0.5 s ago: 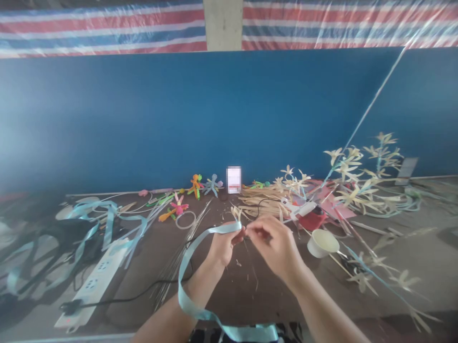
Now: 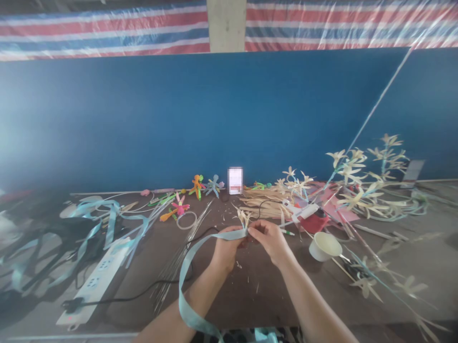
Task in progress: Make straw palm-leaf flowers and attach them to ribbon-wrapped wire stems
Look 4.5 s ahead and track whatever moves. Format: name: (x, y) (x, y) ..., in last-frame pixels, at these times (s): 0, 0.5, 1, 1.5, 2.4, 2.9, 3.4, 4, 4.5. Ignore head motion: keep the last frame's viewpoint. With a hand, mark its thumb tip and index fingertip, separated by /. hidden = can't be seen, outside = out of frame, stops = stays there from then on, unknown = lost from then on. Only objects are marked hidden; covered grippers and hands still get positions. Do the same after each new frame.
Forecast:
straw flower on wire stem: (245, 220) (246, 222) (250, 223) (252, 221) (253, 220) (266, 210) (254, 216) (254, 214) (252, 212)
long light blue ribbon: (184, 272) (185, 272) (187, 269) (189, 276) (189, 277) (244, 280) (238, 291) (239, 288) (245, 283)
left hand: (248, 233)/(247, 231) (249, 237)/(248, 234) (248, 237)/(244, 223) (247, 235)/(247, 232) (245, 234)/(249, 237) (216, 248)/(221, 248) (250, 231)/(255, 226) (252, 228)/(253, 226) (251, 225)/(252, 225)
right hand: (250, 229)/(250, 231) (248, 231)/(250, 235) (248, 232)/(251, 238) (249, 231)/(252, 237) (250, 229)/(253, 235) (264, 218)/(268, 224) (254, 225)/(257, 229) (252, 223)/(255, 226) (253, 224)/(251, 221)

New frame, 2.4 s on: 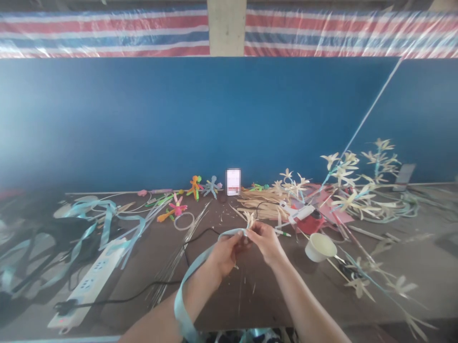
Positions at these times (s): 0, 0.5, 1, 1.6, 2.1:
straw flower on wire stem: (250, 221) (263, 211) (251, 217) (251, 215) (249, 213)
long light blue ribbon: (185, 277) (241, 280) (235, 292) (235, 288) (242, 283)
left hand: (242, 235)/(246, 238) (213, 249)/(218, 248) (247, 232)/(252, 226) (249, 228)/(250, 227) (248, 226)/(249, 226)
right hand: (247, 230)/(250, 235) (261, 219)/(265, 225) (251, 225)/(254, 230) (249, 224)/(251, 227) (250, 224)/(248, 222)

